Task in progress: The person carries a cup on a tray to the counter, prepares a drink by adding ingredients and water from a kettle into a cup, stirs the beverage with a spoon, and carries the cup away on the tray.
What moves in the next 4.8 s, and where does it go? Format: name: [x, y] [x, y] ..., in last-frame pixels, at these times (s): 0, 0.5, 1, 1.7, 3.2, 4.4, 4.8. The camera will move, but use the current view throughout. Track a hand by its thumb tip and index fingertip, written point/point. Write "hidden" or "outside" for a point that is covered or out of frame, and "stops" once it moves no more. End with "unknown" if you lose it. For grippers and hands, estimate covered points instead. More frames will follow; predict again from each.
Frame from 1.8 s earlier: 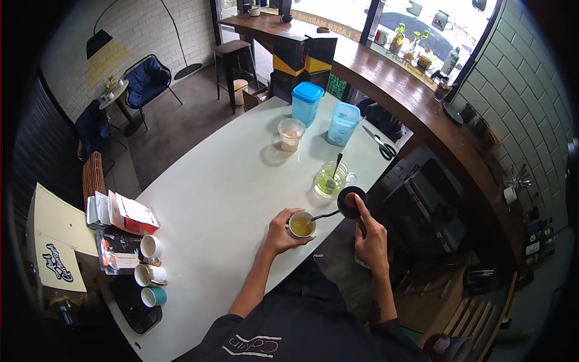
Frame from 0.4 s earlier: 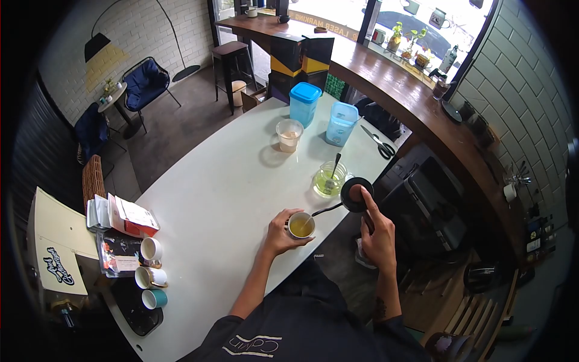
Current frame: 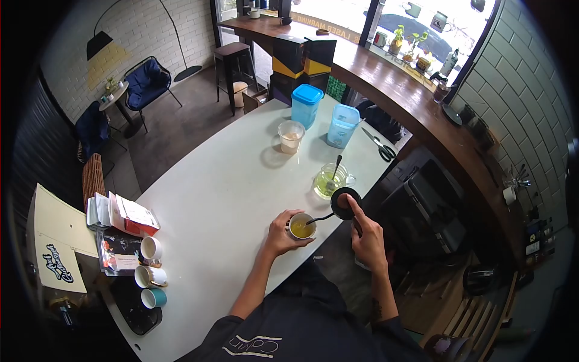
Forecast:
small white cup: [302, 227] [301, 227] [301, 227] [301, 226] [300, 197] [302, 181] [301, 181]
black gooseneck kettle: [346, 204] [356, 196] [348, 203] [346, 206] [365, 162] [365, 150] [365, 150]
metal spoon: [335, 173] [335, 173] [335, 173] [335, 173] [335, 173] [337, 170] [347, 163]
left hand: [313, 239]/[304, 213] [313, 239]/[303, 213] [312, 238]/[303, 213] [312, 239]/[304, 213] [313, 205]/[297, 184] [314, 187]/[297, 168] [314, 188]/[297, 169]
right hand: [354, 226]/[351, 194] [364, 222]/[363, 187] [356, 227]/[353, 195] [356, 228]/[350, 197] [371, 174]/[378, 151] [336, 162]/[336, 159] [349, 160]/[348, 158]

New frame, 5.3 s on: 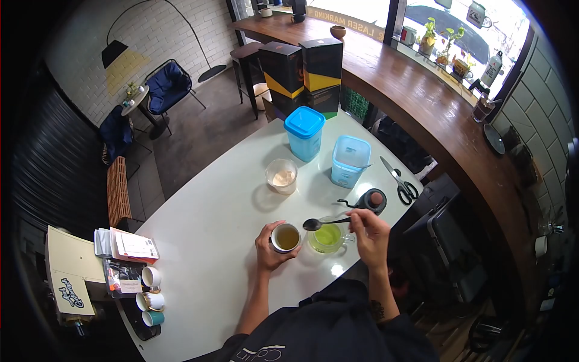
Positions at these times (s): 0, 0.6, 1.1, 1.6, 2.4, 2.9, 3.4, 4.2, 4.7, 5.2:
metal spoon: [327, 223] [292, 238] [290, 241] [290, 242] hidden hidden hidden [294, 241] hidden hidden
left hand: [300, 247]/[282, 223] [297, 247]/[282, 222] [301, 249]/[282, 222] [300, 248]/[283, 222] [300, 248]/[282, 222] [301, 249]/[281, 225] [304, 254]/[280, 232] [305, 253]/[282, 233] [306, 255]/[286, 231] [306, 257]/[291, 230]
right hand: [349, 218]/[346, 215] [296, 242]/[291, 235] [298, 248]/[291, 240] stops

